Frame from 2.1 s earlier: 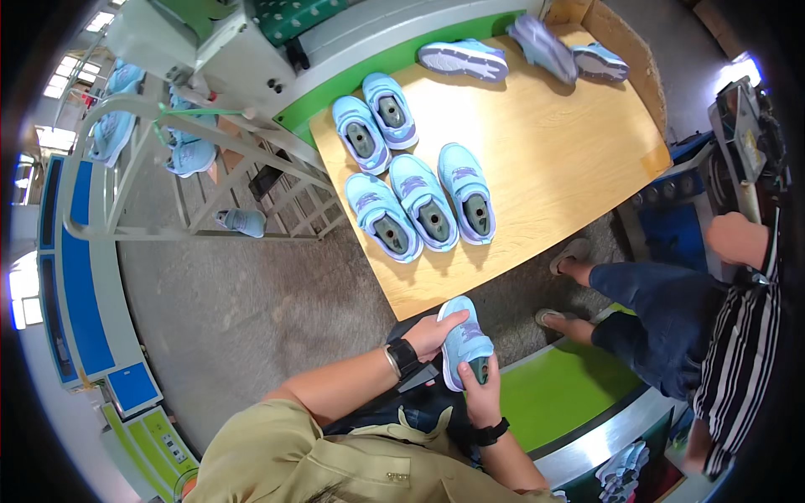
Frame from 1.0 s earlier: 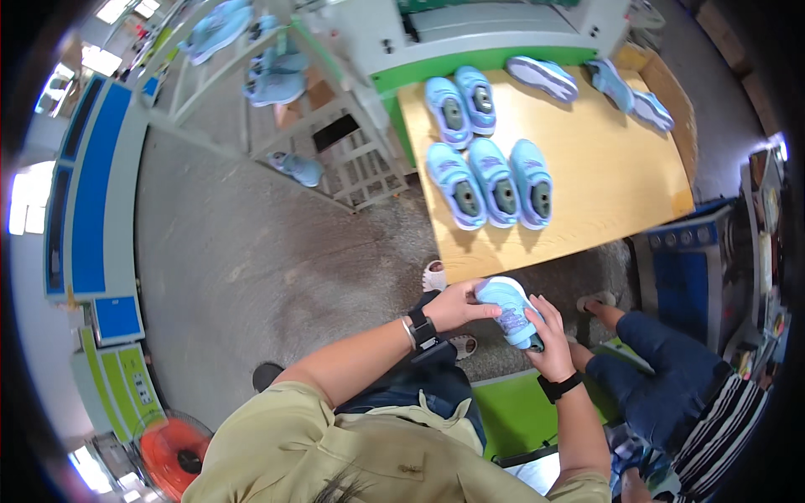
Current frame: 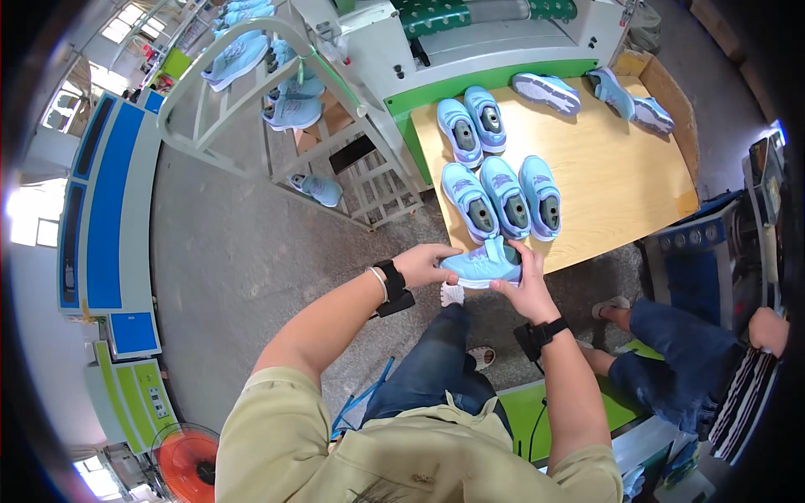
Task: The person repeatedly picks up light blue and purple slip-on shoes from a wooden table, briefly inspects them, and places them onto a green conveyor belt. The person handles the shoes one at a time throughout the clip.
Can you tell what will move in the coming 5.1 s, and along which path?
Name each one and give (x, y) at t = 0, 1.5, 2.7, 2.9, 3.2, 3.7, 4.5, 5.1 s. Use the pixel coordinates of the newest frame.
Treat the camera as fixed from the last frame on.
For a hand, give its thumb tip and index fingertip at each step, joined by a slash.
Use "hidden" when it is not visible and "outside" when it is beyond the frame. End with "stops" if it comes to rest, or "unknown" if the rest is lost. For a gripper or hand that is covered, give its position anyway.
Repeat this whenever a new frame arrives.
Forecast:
light blue and purple shoe: (482, 264) (507, 329) (479, 277) (491, 276) (500, 260) (459, 160) outside outside
light blue and purple shoe: (540, 197) (540, 197) (540, 197) (540, 197) (540, 197) (540, 197) outside outside
light blue and purple shoe: hidden hidden hidden hidden hidden (557, 78) (557, 78) (548, 123)
left hand: (456, 280)/(461, 253) (469, 303)/(487, 285) (463, 258)/(470, 255) (463, 248)/(471, 250) (461, 240)/(481, 228) (460, 191)/(450, 157) outside (480, 150)/(473, 133)
right hand: (494, 285)/(514, 242) (541, 321)/(531, 277) (500, 262)/(501, 258) (513, 252)/(509, 255) (532, 245)/(515, 248) (500, 227)/(510, 190) outside (551, 180)/(536, 138)

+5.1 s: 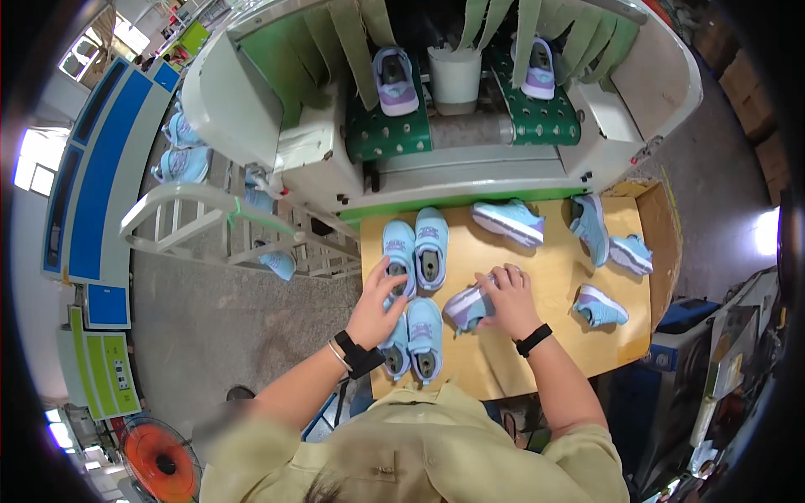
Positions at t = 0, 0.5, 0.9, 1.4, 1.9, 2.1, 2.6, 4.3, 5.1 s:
light blue and purple shoe: (470, 307) (500, 321) (496, 303) (437, 281) (373, 290) (374, 268) (393, 97) (393, 63) hidden
light blue and purple shoe: (430, 249) (430, 249) (430, 249) (430, 249) (437, 242) (466, 248) (524, 87) (510, 54) hidden
light blue and purple shoe: (508, 223) (508, 223) (508, 223) (508, 223) (508, 223) (508, 223) (508, 223) (505, 222) (403, 114)
light blue and purple shoe: (599, 307) (599, 307) (548, 309) (506, 315) (505, 347) stops
light blue and purple shoe: hidden hidden hidden hidden (560, 270) (560, 270) (560, 270) (560, 270) (460, 323)
left hand: (405, 300)/(405, 278) (468, 335)/(491, 287) (482, 326)/(480, 276) (428, 300)/(422, 262) (371, 310)/(355, 275) (372, 297)/(358, 249) (403, 116)/(362, 89) (419, 363)/(421, 327) (413, 112)/(383, 78)
right hand: (483, 320)/(479, 277) (530, 297)/(542, 280) (553, 306)/(577, 288) (501, 321)/(511, 290) (425, 267)/(447, 232) (479, 255)/(487, 227) (544, 117)/(551, 85) (516, 219)/(532, 223) (444, 355)/(468, 317)

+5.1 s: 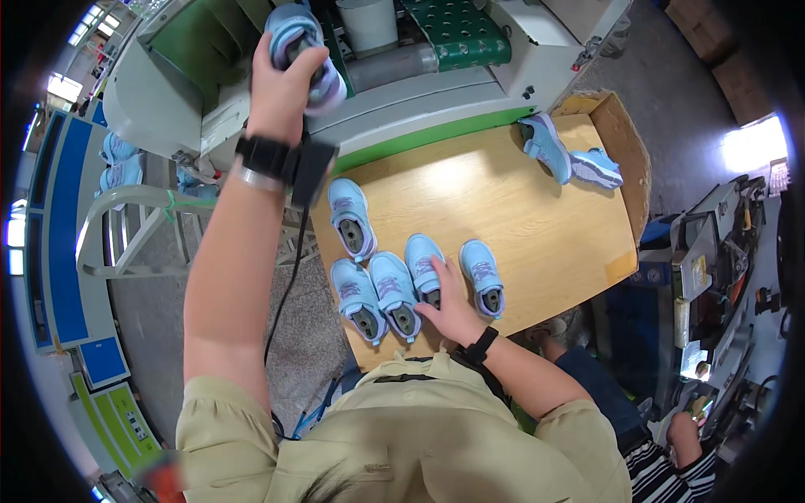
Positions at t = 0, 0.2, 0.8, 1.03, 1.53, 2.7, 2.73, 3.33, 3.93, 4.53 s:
light blue and purple shoe: (303, 57) (299, 57) (300, 9) (300, 9) (300, 9) (300, 9) (300, 9) (300, 9) hidden hidden
light blue and purple shoe: (546, 147) (546, 147) (546, 147) (546, 147) (506, 181) (432, 292) stops
light blue and purple shoe: (595, 169) (595, 169) (595, 169) (595, 169) (595, 169) (595, 169) (595, 169) (594, 162) (411, 207) (382, 198)
light blue and purple shoe: (426, 269) (429, 275) outside outside outside outside outside outside hidden hidden
left hand: (319, 58)/(289, 38) (313, 46)/(275, 44) (360, 250)/(355, 227) (339, 271)/(336, 251) (368, 284)/(363, 255) (401, 329)/(400, 296) (401, 329)/(400, 295) (400, 332)/(401, 299) (403, 322)/(405, 290) (403, 325)/(403, 293)
right hand: (420, 308)/(434, 262) (439, 294)/(453, 255) (428, 47)/(445, 10) (487, 146)/(492, 113) (522, 189)/(531, 163) (503, 283)/(519, 260) (521, 268)/(540, 248) (582, 174)/(607, 167) (426, 188)/(429, 164) (503, 301)/(502, 287)

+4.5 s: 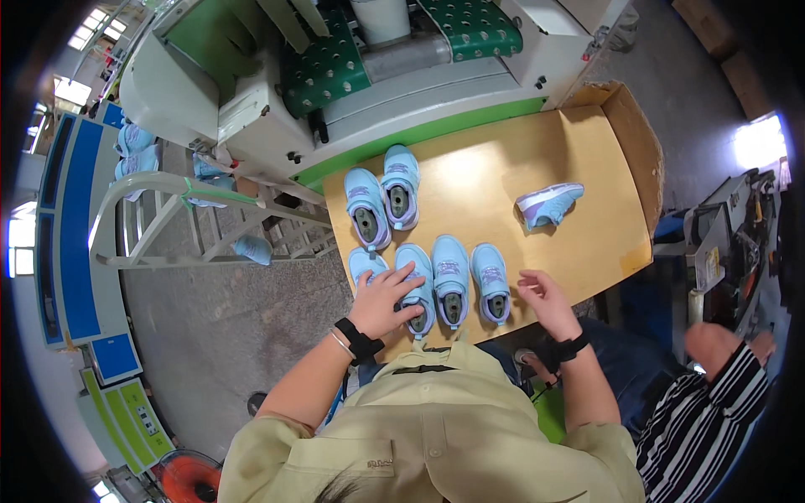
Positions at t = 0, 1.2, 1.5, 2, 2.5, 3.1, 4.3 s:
light blue and purple shoe: (491, 283) (526, 276) (509, 268) (508, 259) (508, 278) stops
light blue and purple shoe: hidden (592, 186) (592, 186) (592, 186) (595, 187) (608, 232) (448, 82)
left hand: (421, 312)/(422, 280) (419, 311)/(420, 278) (418, 311)/(420, 278) (417, 311)/(419, 279) (415, 313)/(418, 281) (416, 312)/(420, 279) (349, 110)/(304, 76)
right hand: (521, 290)/(520, 276) (531, 282)/(533, 260) (517, 286)/(525, 257) (505, 282)/(522, 256) (573, 180)/(588, 166) (584, 240)/(610, 247) (497, 109)/(497, 72)

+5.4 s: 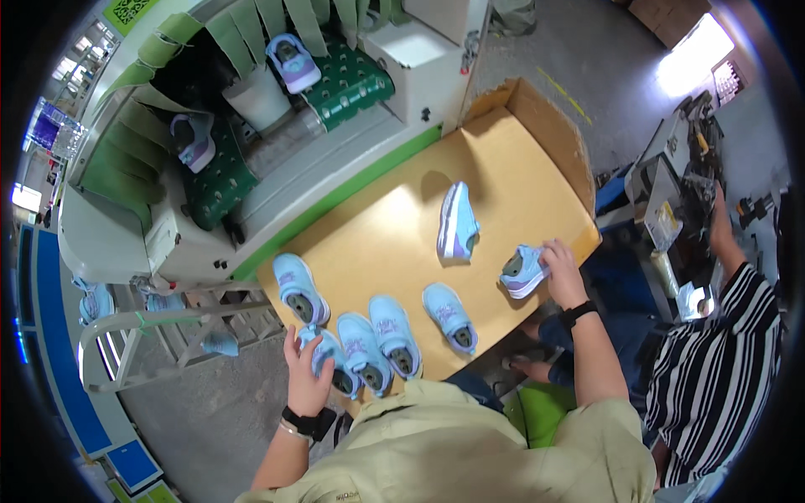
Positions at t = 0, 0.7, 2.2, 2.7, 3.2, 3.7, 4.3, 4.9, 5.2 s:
light blue and purple shoe: (395, 336) (395, 336) (395, 336) (395, 336) (395, 336) (385, 331) (376, 322) (290, 57) (265, 73)
light blue and purple shoe: (525, 270) (534, 297) (454, 314) stops
light blue and purple shoe: hidden hidden (474, 145) (487, 208) (409, 323) (202, 129) (228, 122) (228, 122) (200, 129)
left hand: (330, 363)/(319, 339) (346, 367)/(336, 345) (355, 367)/(343, 346) (350, 352)/(333, 329) (394, 370)/(383, 327) (221, 154)/(164, 157) (275, 247)/(251, 218) (256, 160)/(251, 129) (230, 158)/(216, 145)
right hand: (554, 267)/(546, 262) (523, 295)/(547, 287) (504, 158)/(505, 123) (502, 230)/(519, 211) (433, 340)/(446, 301) (403, 371)/(410, 326) (392, 346)/(385, 310) (343, 74)/(337, 41) (438, 146)/(434, 134)

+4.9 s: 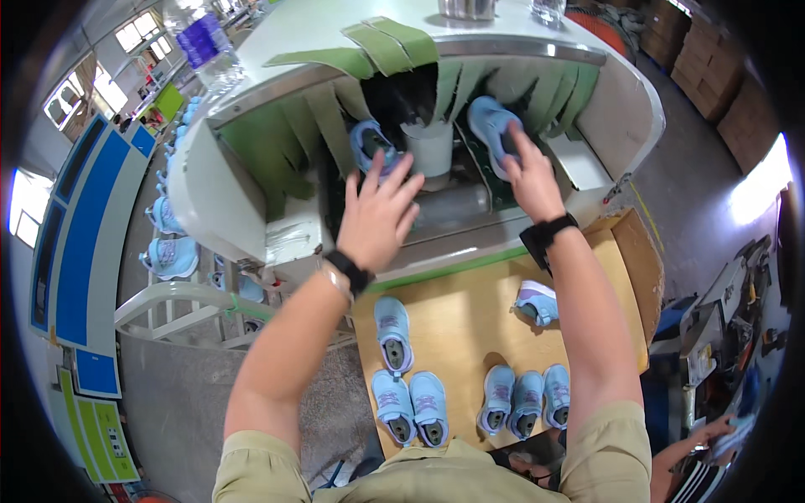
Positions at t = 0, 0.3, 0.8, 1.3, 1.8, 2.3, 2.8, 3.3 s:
light blue and purple shoe: (496, 135) (476, 141) (476, 141) (476, 141) (476, 141) (476, 141) (476, 141) hidden
light blue and purple shoe: (374, 147) (350, 148) (337, 158) (337, 158) (337, 158) hidden hidden hidden
light blue and purple shoe: (538, 303) (538, 303) (528, 359) (427, 421) (469, 427) (430, 322) stops
light blue and purple shoe: hidden hidden hidden hidden hidden (489, 290) (479, 298) (460, 313)
left hand: (413, 209)/(418, 177) (380, 193)/(370, 174) (449, 382)/(470, 320) (425, 440)/(419, 383) (407, 410)/(382, 372) (401, 431)/(378, 390) (400, 435)/(376, 390) (407, 425)/(395, 382)
right hand: (510, 160)/(514, 127) (560, 250)/(559, 238) (549, 349)/(550, 331) (493, 457)/(491, 441) (463, 438)/(486, 398) (439, 354)/(437, 339) (485, 324)/(503, 304) (550, 381)/(562, 361)

